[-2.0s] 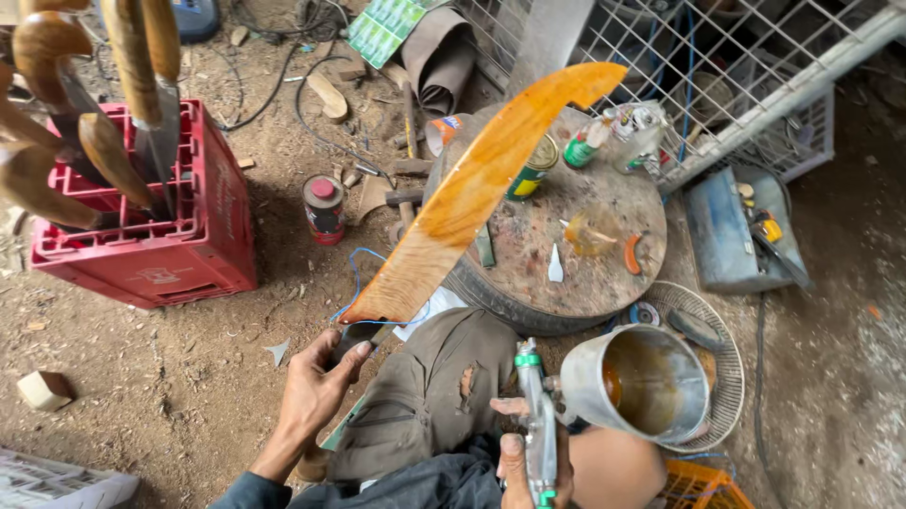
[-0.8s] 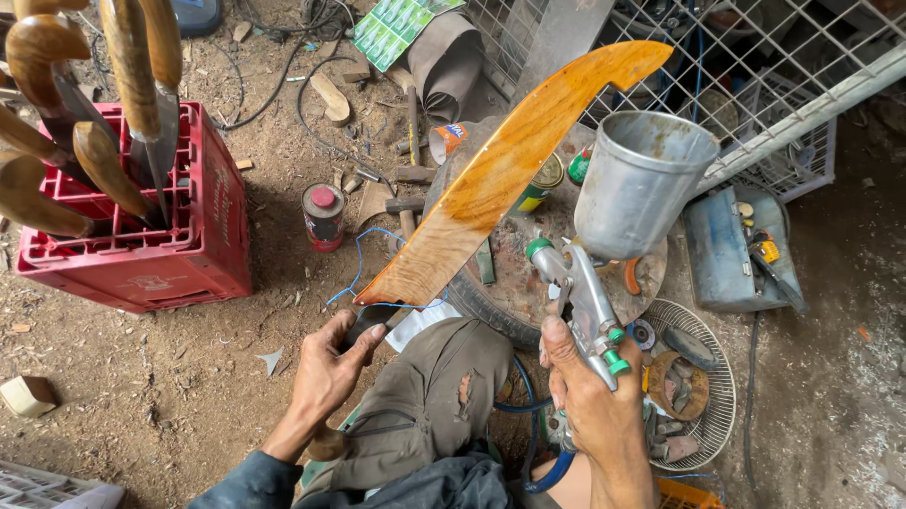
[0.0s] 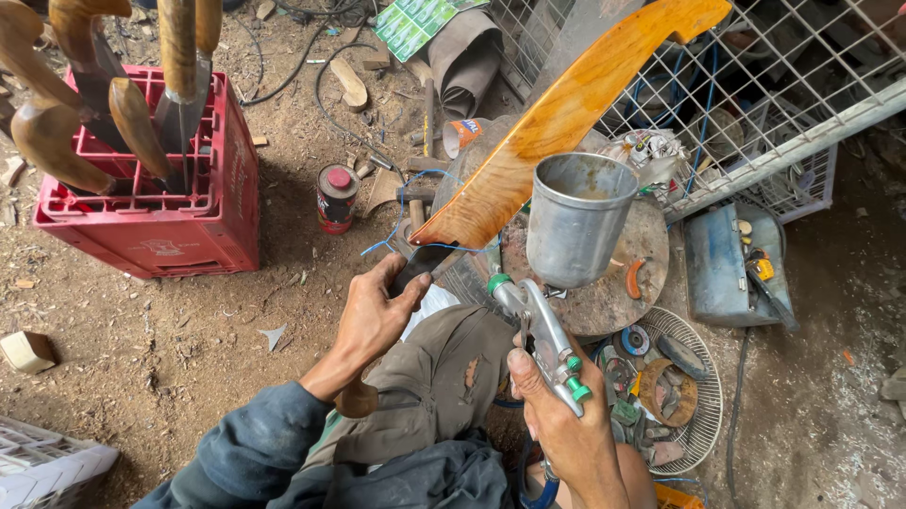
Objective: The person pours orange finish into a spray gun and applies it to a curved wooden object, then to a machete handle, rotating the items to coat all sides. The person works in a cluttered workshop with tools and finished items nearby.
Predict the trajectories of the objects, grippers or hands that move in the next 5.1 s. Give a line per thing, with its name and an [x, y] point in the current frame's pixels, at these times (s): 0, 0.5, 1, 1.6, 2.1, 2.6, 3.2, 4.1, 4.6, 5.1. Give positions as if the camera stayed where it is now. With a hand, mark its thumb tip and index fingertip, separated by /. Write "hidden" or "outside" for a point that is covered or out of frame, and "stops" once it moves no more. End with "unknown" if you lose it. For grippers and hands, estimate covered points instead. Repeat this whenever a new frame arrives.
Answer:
curved orange wooden sheath: [559, 116] [556, 136] [559, 147] [548, 161] [595, 119] [579, 128] [577, 165] [605, 125] [580, 170] [579, 182]
machete with curved wooden handle: [425, 260] [428, 267] [422, 275] [430, 270] [438, 270] [437, 271] [418, 283] [443, 273] [423, 284] [421, 289]
metal spray gun with cup: [555, 287] [577, 270] [624, 235] [581, 238] [530, 268] [548, 276] [665, 239] [556, 284] [697, 239] [667, 225]
left hand: [425, 277]/[412, 286] [424, 284]/[413, 286] [419, 289]/[409, 280] [427, 286]/[414, 274] [436, 284]/[425, 274] [431, 285]/[421, 276] [419, 300]/[409, 299] [441, 290]/[431, 287] [422, 299]/[409, 307] [421, 305]/[409, 305]
right hand: [517, 351]/[514, 345] [533, 329]/[525, 332] [574, 289]/[569, 276] [538, 297]/[535, 299] [492, 336]/[491, 334] [507, 341]/[500, 336] [611, 289]/[605, 281] [527, 353]/[521, 344] [639, 293]/[633, 286] [615, 288]/[606, 287]

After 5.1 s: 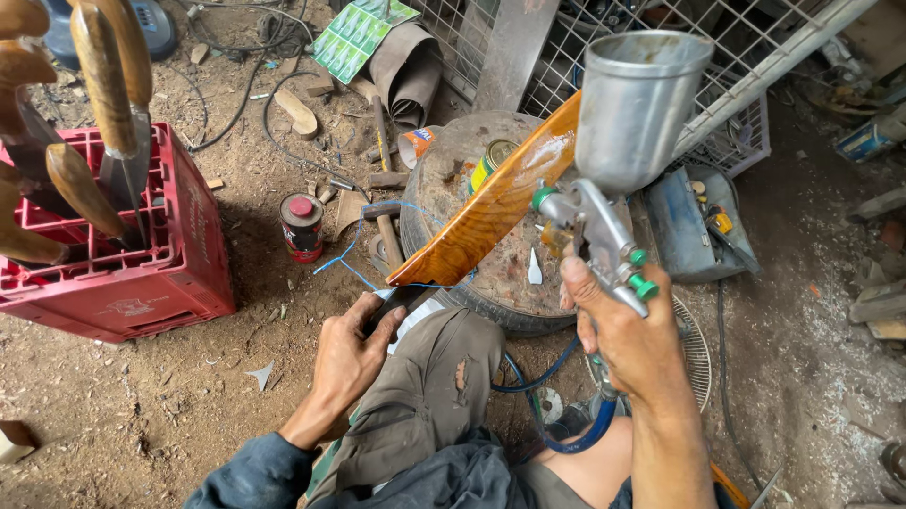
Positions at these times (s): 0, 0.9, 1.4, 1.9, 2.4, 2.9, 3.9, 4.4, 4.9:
curved orange wooden sheath: [527, 170] [531, 133] [502, 131] [505, 167] [517, 183] [517, 200] [525, 192] [502, 195] [475, 214]
machete with curved wooden handle: [396, 298] [401, 279] [405, 253] [382, 281] [366, 295] [358, 300] [363, 295] [352, 313] [327, 333]
metal spray gun with cup: [606, 195] [492, 282] [492, 289] [570, 247] [711, 193] [791, 164] [620, 247] [725, 243] [788, 180]
left hand: [399, 313]/[388, 316] [404, 288]/[395, 287] [397, 280]/[392, 272] [377, 306]/[367, 300] [358, 318]/[351, 306] [354, 324]/[342, 306] [357, 320]/[340, 301] [360, 317]/[351, 334] [353, 328]/[332, 336]
right hand: [570, 261]/[565, 262] [477, 360]/[478, 347] [465, 364]/[469, 349] [531, 309]/[528, 303] [653, 255]/[646, 246] [714, 219]/[701, 213] [596, 324]/[589, 317] [673, 308]/[656, 280] [727, 251]/[704, 229]

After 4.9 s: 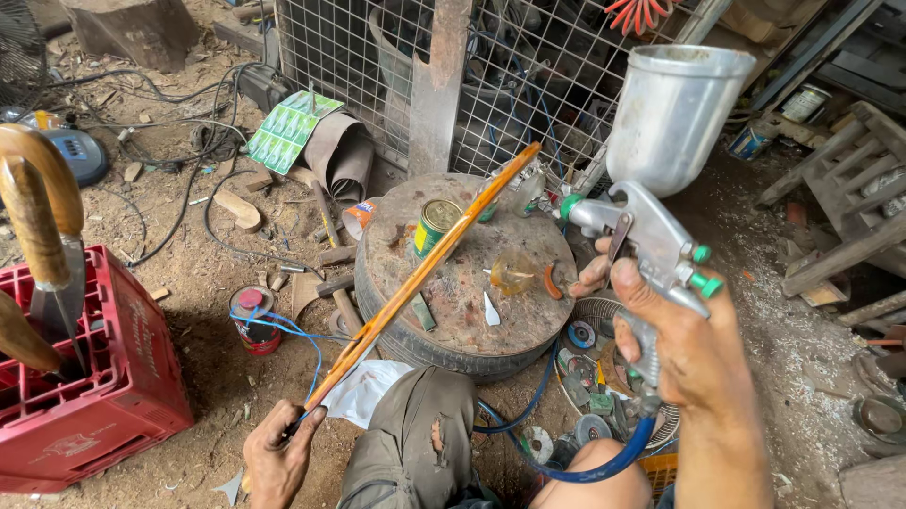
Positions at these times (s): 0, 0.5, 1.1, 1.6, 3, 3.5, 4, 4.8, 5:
curved orange wooden sheath: [422, 273] [426, 284] [440, 250] [432, 215] [403, 188] [417, 206] [430, 228] [426, 241] [377, 219]
machete with curved wooden handle: [294, 423] [289, 431] [332, 413] [347, 399] [363, 391] [347, 412] [343, 418] [342, 457] [351, 433]
metal spray gun with cup: [647, 201] [659, 155] [661, 175] [564, 257] [499, 324] [527, 252] [578, 195] [675, 176] [613, 274]
left hand: [321, 411]/[301, 424] [316, 419]/[306, 418] [336, 411]/[336, 436] [341, 389]/[350, 419] [356, 369]/[368, 404] [339, 391]/[349, 419] [333, 406]/[350, 426] [337, 426]/[349, 463] [353, 428]/[352, 465]
right hand: [619, 266]/[601, 250] [635, 216]/[625, 215] [624, 238]/[611, 228] [551, 331]/[541, 321] [490, 398]/[476, 390] [506, 318]/[497, 312] [543, 265]/[536, 246] [614, 233]/[614, 210] [558, 313]/[566, 287]

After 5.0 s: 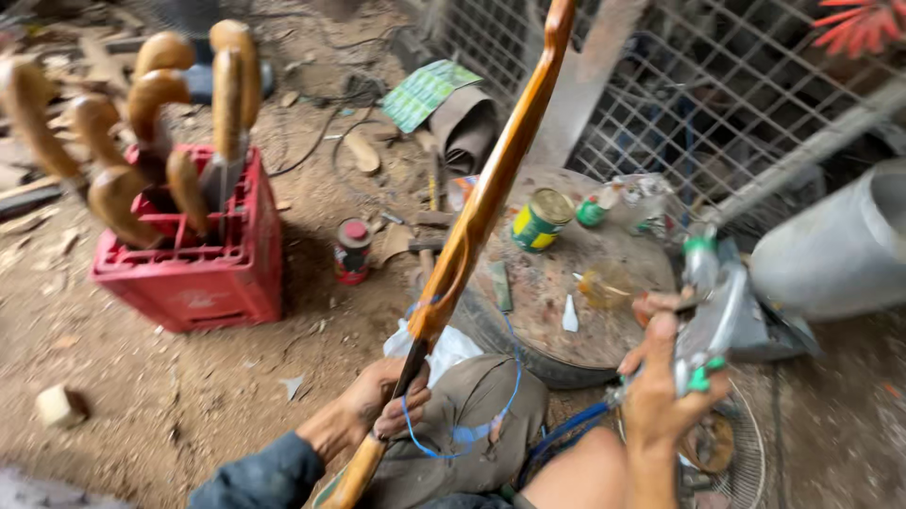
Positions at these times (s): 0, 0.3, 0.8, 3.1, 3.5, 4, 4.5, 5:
curved orange wooden sheath: [495, 177] [450, 161] [255, 180] hidden hidden hidden hidden hidden
machete with curved wooden handle: [412, 365] [408, 364] [317, 344] hidden [136, 357] [437, 305] [427, 304] [409, 266]
metal spray gun with cup: [743, 290] [626, 352] [612, 355] [592, 359] [583, 354] [640, 378] [623, 372] [621, 372]
left hand: [415, 361]/[405, 393] [423, 369]/[421, 393] [294, 335]/[335, 371] unknown
right hand: [663, 312]/[678, 290] [563, 375]/[582, 360] [547, 394]/[572, 372] [532, 402]/[540, 384] [529, 396]/[539, 376] [573, 393]/[596, 372] [567, 393]/[577, 377] [570, 395]/[575, 379]

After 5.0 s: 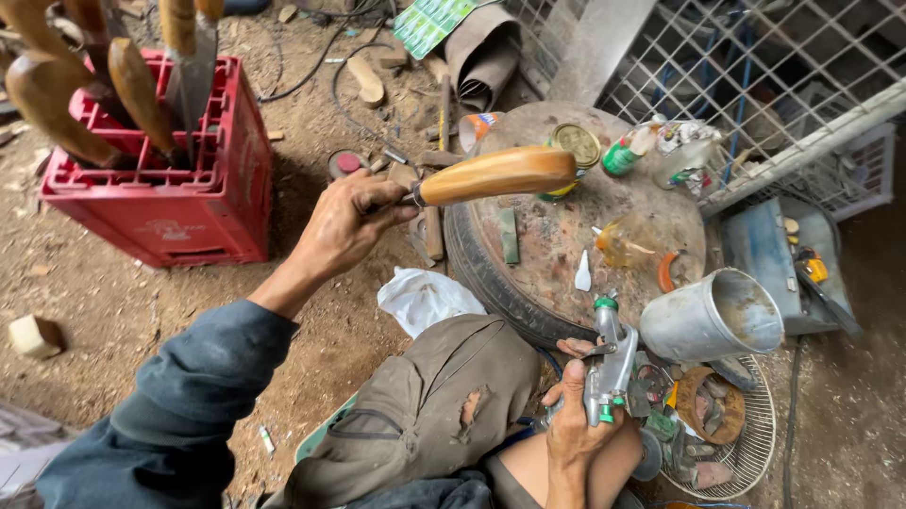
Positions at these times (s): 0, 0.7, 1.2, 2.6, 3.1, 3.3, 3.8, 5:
machete with curved wooden handle: [396, 201] [378, 297] [357, 341] [252, 409] [317, 371] [315, 367] [317, 369] [426, 240]
metal spray gun with cup: [640, 339] [636, 360] [630, 363] [634, 370] [624, 363] [592, 418] [538, 457] [650, 274]
left hand: [411, 218]/[411, 201] [402, 292]/[398, 306] [376, 337]/[370, 354] [280, 395]/[274, 416] [340, 366]/[346, 377] [331, 368]/[326, 383] [338, 359]/[338, 374] [447, 241]/[445, 244]
right hand: [577, 362]/[585, 343] [544, 392]/[568, 384] [536, 438]/[576, 418] [578, 502]/[615, 465] [528, 402]/[552, 392] [510, 434]/[536, 416] [474, 468]/[500, 448] [582, 347]/[581, 334]

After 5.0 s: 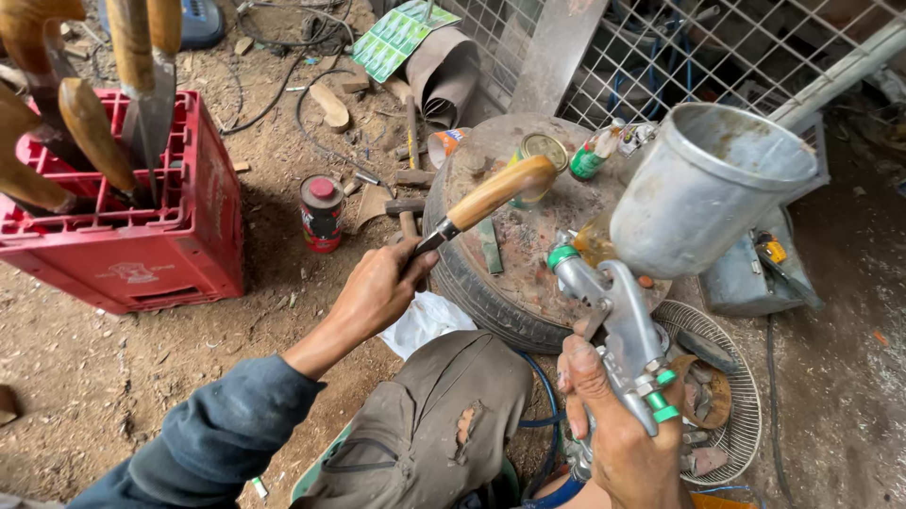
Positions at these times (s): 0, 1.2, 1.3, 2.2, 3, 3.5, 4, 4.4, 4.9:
machete with curved wooden handle: [411, 257] [372, 269] [375, 268] [335, 257] [348, 276] [328, 292] [320, 291] [314, 269] [285, 270]
metal spray gun with cup: [637, 269] [636, 259] [649, 256] [658, 268] [562, 293] [578, 276] [679, 251] [697, 251] [598, 259]
left hand: [432, 257]/[430, 260] [414, 276]/[409, 251] [413, 279]/[407, 253] [395, 270]/[396, 236] [409, 271]/[400, 243] [395, 268]/[394, 237] [386, 274]/[390, 244] [368, 258]/[377, 225] [375, 244]/[377, 218]
right hand: [581, 348]/[578, 334] [589, 336]/[583, 317] [599, 332]/[593, 315] [603, 348]/[596, 339] [521, 373]/[520, 351] [534, 360]/[532, 353] [608, 338]/[613, 315] [619, 344]/[623, 318] [535, 354]/[541, 352]

